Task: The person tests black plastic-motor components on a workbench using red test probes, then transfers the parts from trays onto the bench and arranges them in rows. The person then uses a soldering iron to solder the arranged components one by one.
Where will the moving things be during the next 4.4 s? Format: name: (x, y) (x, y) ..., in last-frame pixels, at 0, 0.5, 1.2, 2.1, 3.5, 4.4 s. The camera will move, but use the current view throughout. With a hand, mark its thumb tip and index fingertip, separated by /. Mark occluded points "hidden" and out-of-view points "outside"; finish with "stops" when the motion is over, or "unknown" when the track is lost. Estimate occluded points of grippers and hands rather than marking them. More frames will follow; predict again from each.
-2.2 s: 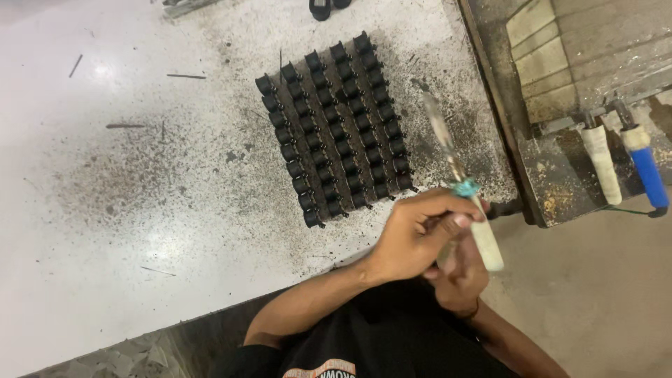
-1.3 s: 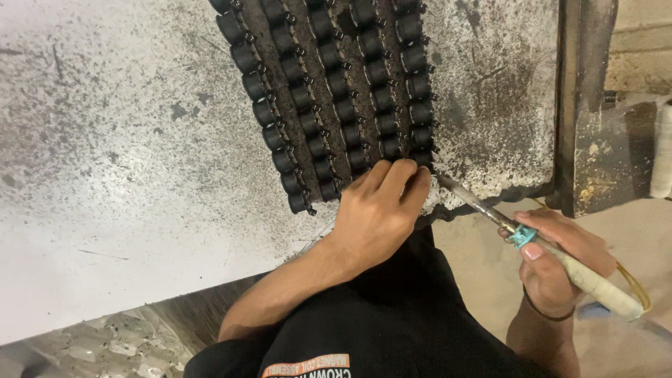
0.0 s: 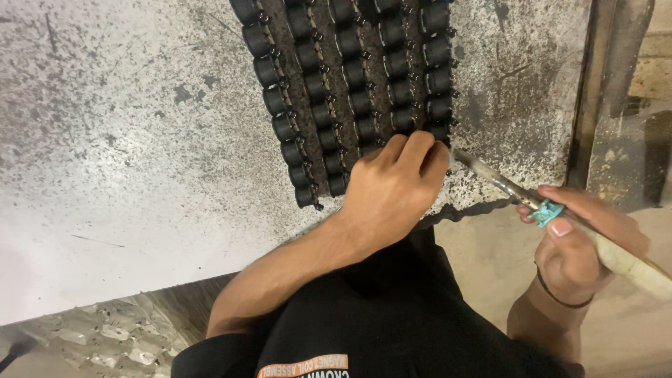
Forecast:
soldering iron with white handle and teal collar: (546, 213) (568, 200) (554, 182) (567, 152) (575, 117) (585, 86)
left hand: (426, 170)/(433, 151) (427, 184)/(451, 156) (432, 140)/(437, 127) (417, 105)/(429, 90) (426, 81)/(433, 71) (416, 35)/(429, 23)
right hand: (556, 220)/(547, 193) (576, 207)/(569, 180) (562, 186)/(557, 163) (585, 160)/(571, 137) (591, 120)/(580, 98) (610, 92)/(592, 76)

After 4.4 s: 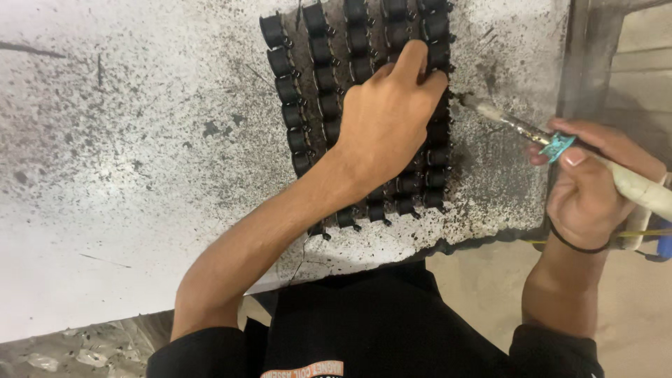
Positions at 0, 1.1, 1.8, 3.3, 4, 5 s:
soldering iron with white handle and teal collar: (558, 146) (563, 120) (553, 102) (595, 62) (570, 37) (535, 40)
thin solder wire: (306, 248) (309, 223) (317, 222) (323, 217) (315, 199) (305, 188)
left hand: (419, 95)/(430, 86) (436, 39)/(456, 15) (432, 83)/(446, 63) (450, 60)/(478, 12) (424, 16)/(434, 5) (370, 19)/outside
right hand: (578, 153)/(563, 138) (585, 129)/(568, 112) (574, 109)/(570, 90) (608, 59)/(593, 43) (592, 44)/(573, 26) (557, 46)/(543, 33)

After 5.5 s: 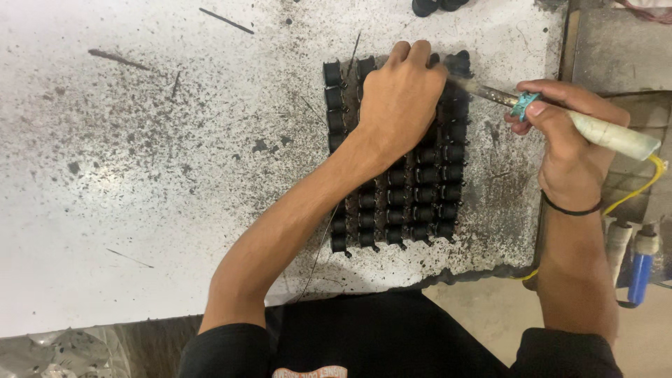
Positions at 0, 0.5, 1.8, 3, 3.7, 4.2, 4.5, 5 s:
soldering iron with white handle and teal collar: (525, 105) (539, 104) (549, 138) (530, 168) (512, 182) (530, 189) (513, 213) (507, 207)
thin solder wire: (332, 218) (339, 222) (318, 253) (324, 259) (321, 267) (314, 282) (338, 255) (380, 208)
left hand: (422, 89)/(430, 76) (417, 88)/(427, 66) (412, 102)/(422, 86) (417, 133)/(423, 119) (418, 162)/(428, 146) (410, 157)/(419, 141) (408, 176)/(420, 163) (415, 184)/(426, 168)
right hand: (541, 106)/(528, 87) (551, 106)/(540, 90) (562, 141)/(546, 122) (542, 167)/(530, 154) (517, 185)/(516, 165) (537, 194)/(529, 176) (524, 217)/(516, 199) (510, 210)/(512, 188)

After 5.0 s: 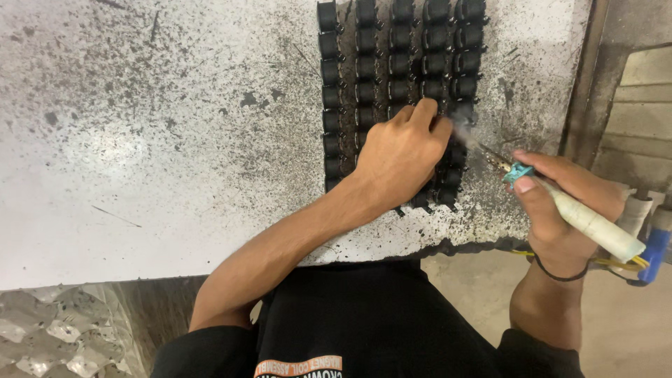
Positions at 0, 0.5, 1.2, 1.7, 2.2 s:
soldering iron with white handle and teal collar: (518, 173) (537, 185) (515, 200) (535, 201) (514, 226)
thin solder wire: (379, 171) (428, 119) (433, 133) (436, 143) hidden
left hand: (419, 150)/(432, 132) (404, 142)/(420, 122) (420, 166)/(428, 154) (406, 158)/(422, 146) (408, 183)/(424, 168)
right hand: (521, 176)/(525, 153) (554, 189)/(547, 169) (520, 207)/(524, 182) (548, 211)/(542, 189) (526, 235)/(517, 212)

